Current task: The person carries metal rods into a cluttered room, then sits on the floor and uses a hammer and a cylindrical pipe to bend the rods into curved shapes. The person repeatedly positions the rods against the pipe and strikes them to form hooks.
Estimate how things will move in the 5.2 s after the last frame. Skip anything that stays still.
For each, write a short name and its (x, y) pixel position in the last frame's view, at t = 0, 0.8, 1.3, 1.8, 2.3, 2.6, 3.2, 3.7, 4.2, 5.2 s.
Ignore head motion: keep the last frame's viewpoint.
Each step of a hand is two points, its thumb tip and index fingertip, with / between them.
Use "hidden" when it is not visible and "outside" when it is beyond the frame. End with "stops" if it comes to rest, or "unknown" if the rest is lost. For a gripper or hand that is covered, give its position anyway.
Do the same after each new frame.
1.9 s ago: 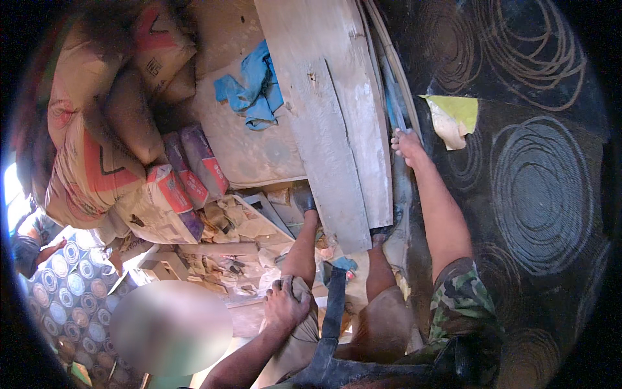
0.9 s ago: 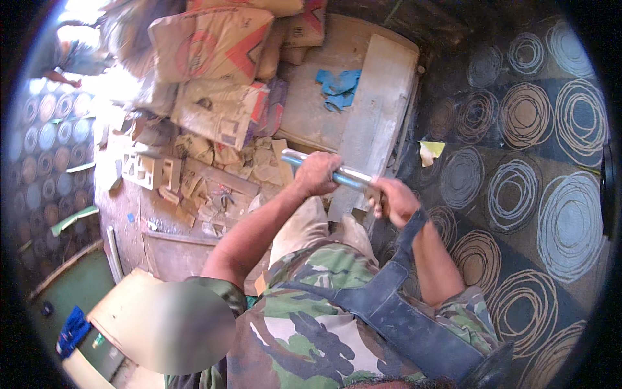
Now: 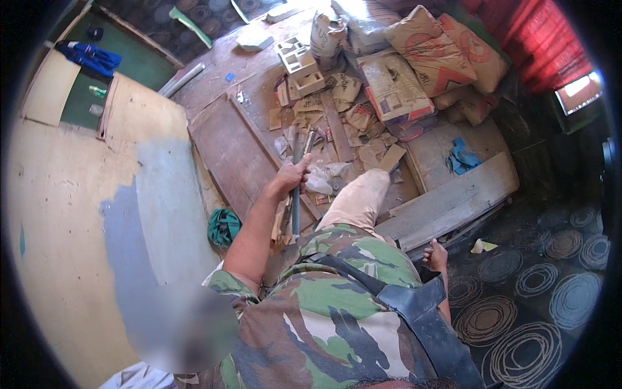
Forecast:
blue-handled rebar bending key: (295, 185) (257, 243) (216, 131) (204, 81) (217, 62) (207, 62) (187, 27) (186, 4) outside outside
short steel pipe: (306, 156) (256, 221) (224, 117) (217, 73) (228, 51) (233, 48) (217, 30) (204, 12) (214, 4) outside
left hand: (309, 156)/(309, 174) (260, 220)/(262, 234) (217, 115)/(231, 118) (209, 72)/(224, 79) (224, 53)/(229, 62) (212, 58)/(213, 69) (190, 22)/(195, 22) (189, 1)/outside outside outside
right hand: (434, 239)/(429, 244) (423, 208)/(421, 214) (398, 155)/(399, 161) (250, 49)/(253, 38) (232, 35)/(236, 42) (255, 28)/(255, 33) (249, 34)/(246, 37) (211, 28)/(213, 29) (230, 12)/(230, 20) outside

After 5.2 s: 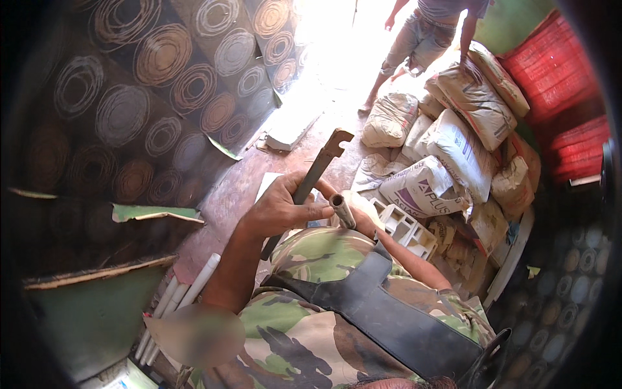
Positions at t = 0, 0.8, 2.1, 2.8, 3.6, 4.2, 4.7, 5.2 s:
blue-handled rebar bending key: (304, 189) (339, 71) (357, 23) (368, 9) (369, 12) (346, 40) (343, 48) (346, 58)
short steel pipe: (344, 212) (366, 96) (383, 31) (391, 21) (418, 21) (419, 39) (419, 52) (402, 64)
left hand: (330, 213)/(332, 196) (362, 81)/(356, 73) (367, 23)/(364, 25) (376, 10)/(375, 13) (371, 14)/(367, 15) (351, 40)/(350, 42) (349, 49)/(348, 51) (350, 57)/(347, 61)
right hand: (340, 210)/(336, 208) (364, 119)/(357, 140) (389, 56)/(390, 71) (392, 41)/(398, 49) (416, 36)/(418, 42) (434, 100)/(433, 100) (422, 66)/(426, 68) (416, 80)/(412, 79)

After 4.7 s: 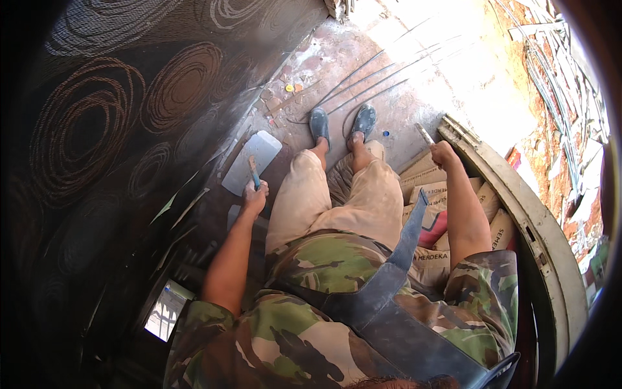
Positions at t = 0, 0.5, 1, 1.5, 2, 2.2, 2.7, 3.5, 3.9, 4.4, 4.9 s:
blue-handled rebar bending key: (256, 179) (290, 115) (330, 97) (326, 85) (317, 88) (308, 85) (319, 100) (349, 84) (371, 103) (367, 82) (317, 99)
short steel pipe: (431, 142) (403, 104) (387, 108) stops
thin curved steel rod: (371, 97) (371, 97) (371, 97) (374, 101) (362, 88) (353, 78) (352, 92) (356, 104) (361, 100) (359, 83) (328, 99)
left hand: (265, 180)/(265, 182) (296, 116)/(291, 119) (332, 100)/(329, 97) (331, 87)/(329, 80) (325, 83)/(321, 84) (318, 73)/(317, 76) (318, 88)/(320, 95) (342, 97)/(337, 94) (329, 110)/(331, 107) (323, 94)/(320, 89) (292, 149)/(256, 166)
right hand: (427, 150)/(431, 156) (419, 134)/(417, 124) (395, 118)/(399, 123) (377, 104)/(376, 96) (369, 86)/(370, 82) (365, 79)/(367, 75) (364, 88)/(367, 85) (356, 101)/(362, 100) (378, 116)/(384, 121) (380, 103)/(391, 103) (336, 117)/(342, 112)

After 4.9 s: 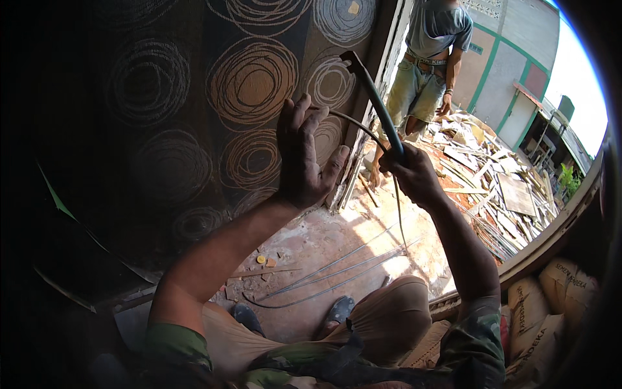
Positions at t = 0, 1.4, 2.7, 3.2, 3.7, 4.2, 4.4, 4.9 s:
blue-handled rebar bending key: (381, 112) (398, 136) (424, 121) (418, 153) (414, 144) (413, 150) (411, 150) (396, 162)
thin curved steel rod: (377, 141) (312, 212) (294, 209) (284, 220) (278, 221) (280, 220) (281, 214) (260, 203)
left hand: (345, 148)/(320, 105) (298, 221)/(285, 237) (291, 218)/(274, 235) (275, 229)/(265, 244) (273, 231)/(262, 243) (274, 229)/(259, 247) (270, 224)/(256, 243) (254, 212)/(242, 232)
right hand: (383, 158)/(386, 159) (375, 148)/(366, 153) (453, 156)/(460, 156) (460, 186)/(441, 195) (461, 178)/(449, 186) (454, 193)/(447, 197) (450, 197)/(445, 205) (411, 224)/(403, 232)

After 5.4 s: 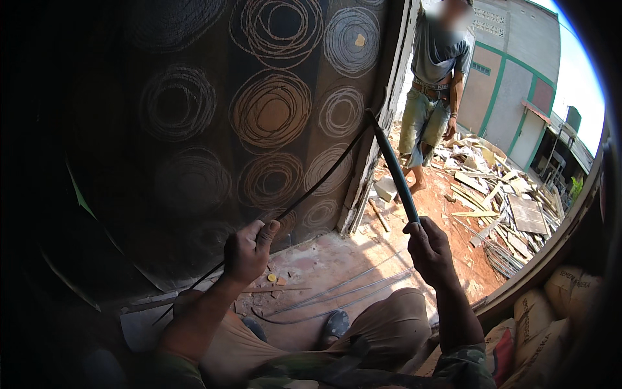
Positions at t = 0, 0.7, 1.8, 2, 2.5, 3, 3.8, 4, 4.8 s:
blue-handled rebar bending key: (398, 175) (376, 193) (380, 198) (381, 200) (371, 210) (382, 195) (375, 196) (389, 184) (416, 173)
thin curved steel rod: (282, 215) (281, 213) (284, 212) (286, 208) (290, 207) (282, 204) (285, 205) (285, 204) (293, 205)
left hand: (275, 224)/(262, 244) (275, 222)/(263, 242) (282, 220)/(269, 237) (281, 218)/(269, 236) (284, 219)/(271, 236) (279, 212)/(271, 228) (281, 215)/(270, 227) (281, 214)/(270, 228) (277, 214)/(268, 239)
right hand: (415, 225)/(407, 234) (399, 243)/(395, 254) (397, 243)/(399, 262) (393, 244)/(393, 263) (366, 264)/(362, 280) (397, 236)/(397, 257) (387, 238)/(383, 257) (402, 224)/(393, 243) (433, 217)/(418, 230)

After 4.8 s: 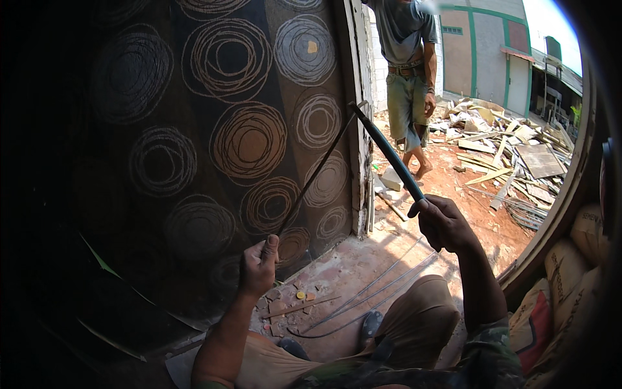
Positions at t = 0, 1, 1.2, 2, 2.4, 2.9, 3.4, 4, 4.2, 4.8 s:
blue-handled rebar bending key: (395, 161) (366, 183) (365, 184) (359, 191) (365, 183) (354, 192) stops
thin curved steel rod: (283, 227) (280, 219) (280, 219) (278, 216) (279, 208) stops
left hand: (273, 238)/(274, 262) (273, 225)/(274, 253) (274, 225)/(276, 251) (285, 219)/(283, 227) (286, 212)/(284, 221) (283, 212)/(281, 220) (283, 213)/(284, 226) (277, 223)/(276, 243) stops
right hand: (424, 201)/(414, 217) (386, 227)/(385, 243) (379, 230)/(378, 246) (385, 232)/(387, 251) (399, 222)/(400, 243) (387, 234)/(387, 254) (387, 232)/(388, 251) (387, 235)/(389, 254) (388, 233)/(391, 252) (379, 237)/(380, 254)

